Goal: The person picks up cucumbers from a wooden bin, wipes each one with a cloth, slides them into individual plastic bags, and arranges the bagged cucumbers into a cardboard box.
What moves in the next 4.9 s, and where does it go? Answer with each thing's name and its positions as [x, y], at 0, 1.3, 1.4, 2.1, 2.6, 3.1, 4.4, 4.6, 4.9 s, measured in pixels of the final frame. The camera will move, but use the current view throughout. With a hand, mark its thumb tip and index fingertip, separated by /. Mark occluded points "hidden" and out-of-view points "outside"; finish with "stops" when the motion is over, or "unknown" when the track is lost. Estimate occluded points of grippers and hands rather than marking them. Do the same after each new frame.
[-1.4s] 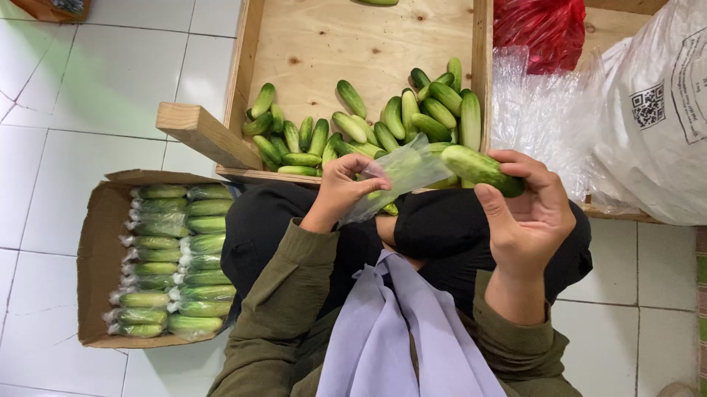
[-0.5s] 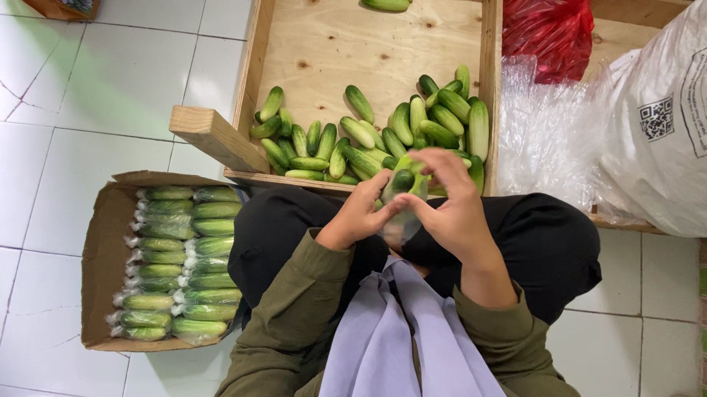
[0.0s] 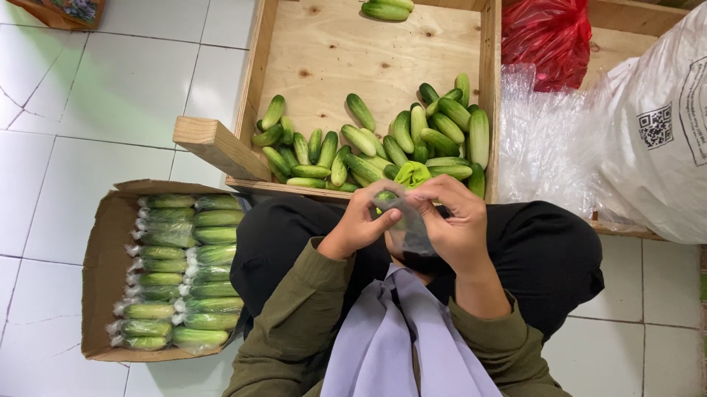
green cucumber: [391, 207] [374, 196] [374, 194] [391, 207] [378, 194] [383, 196] [383, 191] [381, 190] [376, 192]
clear plastic bag: [407, 221] [380, 144] [378, 143] [418, 165] [362, 140] [356, 146] [355, 146] [346, 153] [344, 149]
left hand: [402, 208]/[407, 195] [387, 177]/[388, 176] [383, 176]/[386, 176] [405, 200]/[407, 198] [376, 171]/[382, 161] [375, 166]/[386, 166] [381, 175]/[387, 161] [374, 174]/[387, 161] [367, 169]/[378, 162]
right hand: [406, 194]/[407, 198] [395, 203]/[391, 198] [404, 205]/[398, 197] [493, 125]/[483, 112] [394, 194]/[395, 184] [392, 203]/[394, 189] [392, 204]/[398, 189] [394, 204]/[398, 190] [380, 206]/[389, 191]

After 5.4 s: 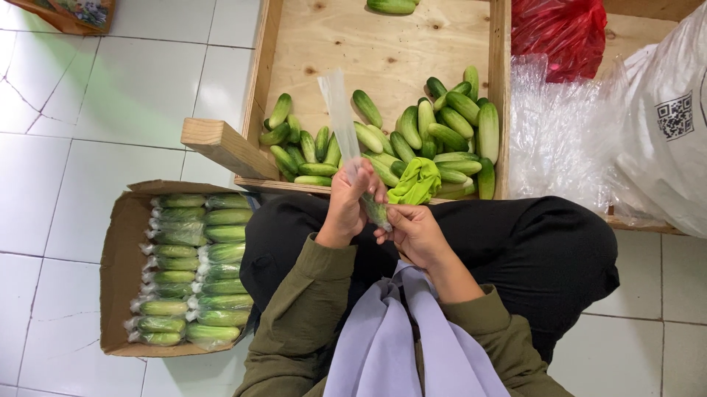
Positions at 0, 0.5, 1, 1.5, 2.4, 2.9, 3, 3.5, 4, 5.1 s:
green cucumber: [374, 208] [376, 231] [376, 240] [370, 246] [386, 209] [402, 203] [413, 214] [391, 170] [394, 184] [396, 196]
clear plastic bag: [353, 158] [382, 181] [410, 196] [414, 200] [423, 190] [407, 187] [408, 194] [384, 169] [389, 180] [394, 186]
left hand: [363, 169]/[372, 169] [350, 183]/[395, 199] [411, 201]/[400, 227] [402, 195]/[401, 221] [411, 199]/[410, 196] [401, 186]/[402, 181] [402, 189]/[401, 183] [371, 159]/[369, 158] [387, 171]/[384, 175] [394, 175]/[394, 178]
right hand: [387, 212]/[378, 208] [400, 205]/[393, 180] [441, 149]/[445, 150] [396, 227]/[386, 190] [456, 179]/[455, 179] [460, 173]/[463, 165] [456, 166]/[460, 155] [362, 199]/[366, 193] [383, 192]/[382, 195] [393, 188]/[393, 185]

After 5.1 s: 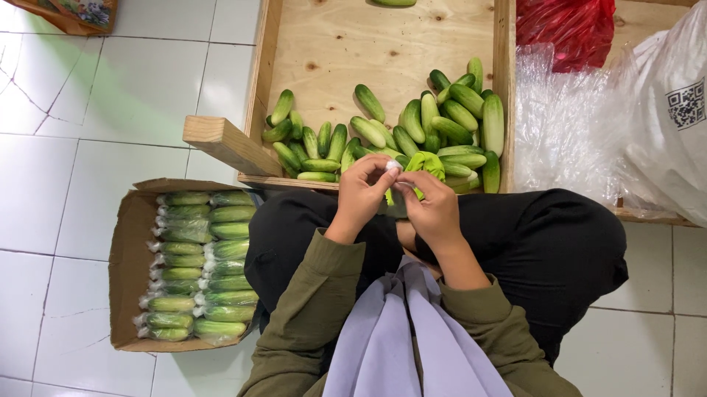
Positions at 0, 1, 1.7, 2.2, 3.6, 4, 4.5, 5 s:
green cucumber: [398, 190] [407, 218] [397, 212] [400, 211] [397, 209] [398, 208] [349, 193] [222, 236]
clear plastic bag: [395, 180] [407, 210] [400, 203] [403, 203] [409, 198] [409, 195] [340, 182] [212, 238]
left hand: [396, 169]/[395, 172] [412, 193]/[406, 186] [410, 190]/[406, 182] [411, 185]/[411, 176] [420, 189]/[417, 170] [416, 184]/[413, 170] [307, 172]/[300, 163] [169, 271]/[167, 268]
right hand: [395, 182]/[394, 179] [410, 193]/[407, 165] [413, 191]/[416, 191] [416, 187]/[422, 190] [438, 167]/[443, 165] [436, 163]/[440, 159] [324, 223]/[319, 190] [201, 264]/[188, 237]

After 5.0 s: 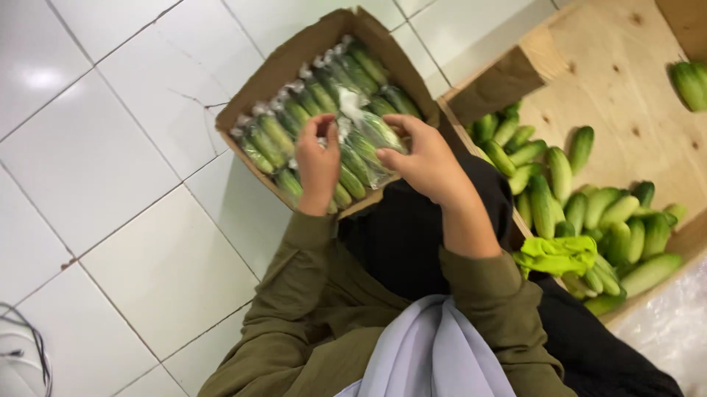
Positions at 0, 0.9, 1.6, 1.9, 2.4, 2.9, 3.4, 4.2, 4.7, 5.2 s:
green cucumber: [379, 133] [374, 148] stops
clear plastic bag: [372, 127] [372, 145] stops
lime green cloth: [558, 255] [558, 255] [558, 255] [558, 255] [558, 255] [562, 264] [512, 263] [582, 281] [594, 296] [573, 284]
green cucumber: hidden hidden hidden hidden hidden [568, 244] [570, 249] [590, 255] [571, 301] [604, 273]
left hand: [334, 124]/[332, 118] [283, 142]/[268, 110] [326, 149]/[319, 128] [412, 156]/[418, 141] [569, 262]/[570, 250] [553, 281]/[557, 275] [568, 246]/[579, 247] [603, 252]/[620, 245] [600, 292]/[612, 284] [626, 271]/[639, 266]
right hand: [377, 153]/[383, 118] [295, 142]/[295, 130] [308, 132]/[315, 109] [442, 151]/[447, 129] [557, 264]/[563, 256] [571, 276]/[571, 275] [535, 268]/[537, 265] [599, 293]/[625, 285] [624, 304]/[633, 292] [588, 292]/[609, 282]

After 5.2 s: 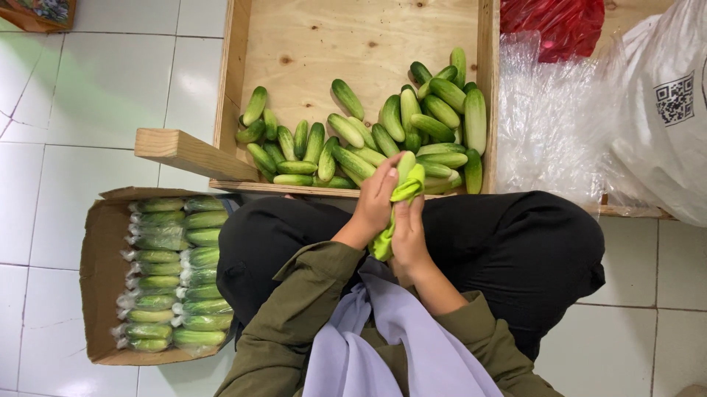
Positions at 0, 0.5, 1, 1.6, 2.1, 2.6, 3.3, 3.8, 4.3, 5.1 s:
lime green cloth: [400, 202] [436, 190] [402, 194] [402, 199] [434, 196] [425, 191] [420, 194] [406, 197] [428, 197] [399, 194]
green cucumber: [401, 176] [426, 207] [399, 179] [395, 177] [425, 205] [415, 200] [409, 206] [402, 184] [417, 207] [391, 179]
left hand: [392, 170]/[406, 153] [437, 214]/[441, 178] [401, 169]/[403, 160] [391, 164]/[393, 157] [436, 212]/[433, 189] [418, 183]/[423, 171] [418, 186]/[420, 179] [398, 172]/[403, 161] [423, 191]/[431, 190] [382, 166]/[388, 152]
right hand: [406, 200]/[417, 175] [451, 174]/[439, 181] [411, 194]/[406, 174] [406, 189]/[399, 175] [443, 177]/[435, 183] [430, 177]/[424, 170] [428, 188]/[442, 168] [415, 183]/[403, 177] [435, 178]/[437, 168] [400, 203]/[409, 178]

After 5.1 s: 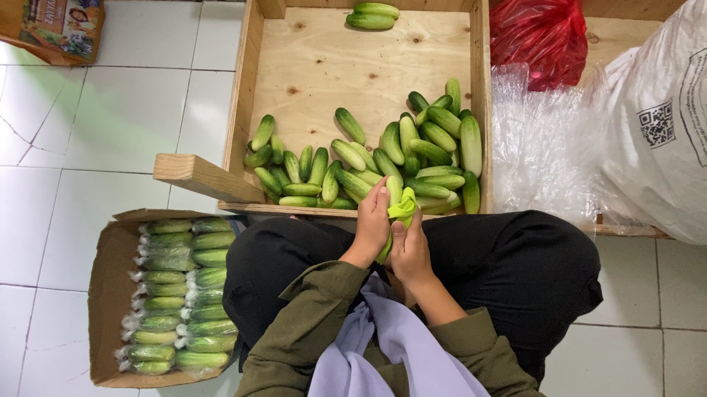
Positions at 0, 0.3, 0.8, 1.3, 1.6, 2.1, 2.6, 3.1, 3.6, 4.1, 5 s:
lime green cloth: [400, 215] [412, 217] [423, 211] [410, 218] [431, 222] [393, 213] [407, 217] [426, 215] [420, 222] [404, 220] [391, 197]
green cucumber: [392, 201] [406, 223] [413, 222] [403, 218] [420, 231] [388, 197] [401, 215] [413, 228] [409, 224] [399, 210] [420, 216]
left hand: [383, 188]/[389, 175] [401, 200]/[411, 188] [413, 203]/[424, 184] [400, 196]/[410, 189] [430, 223]/[432, 204] [379, 185]/[386, 179] [397, 192]/[411, 183] [419, 207]/[422, 193] [410, 203]/[419, 199] [397, 192]/[397, 183] [420, 202]/[419, 187]
right hand: [401, 223]/[409, 199] [422, 208]/[423, 183] [430, 199]/[432, 182] [416, 209]/[417, 188] [438, 196]/[427, 197] [390, 216]/[397, 193] [415, 208]/[425, 178] [434, 194]/[428, 190] [425, 199]/[429, 185] [412, 202]/[402, 199] [427, 209]/[422, 202]

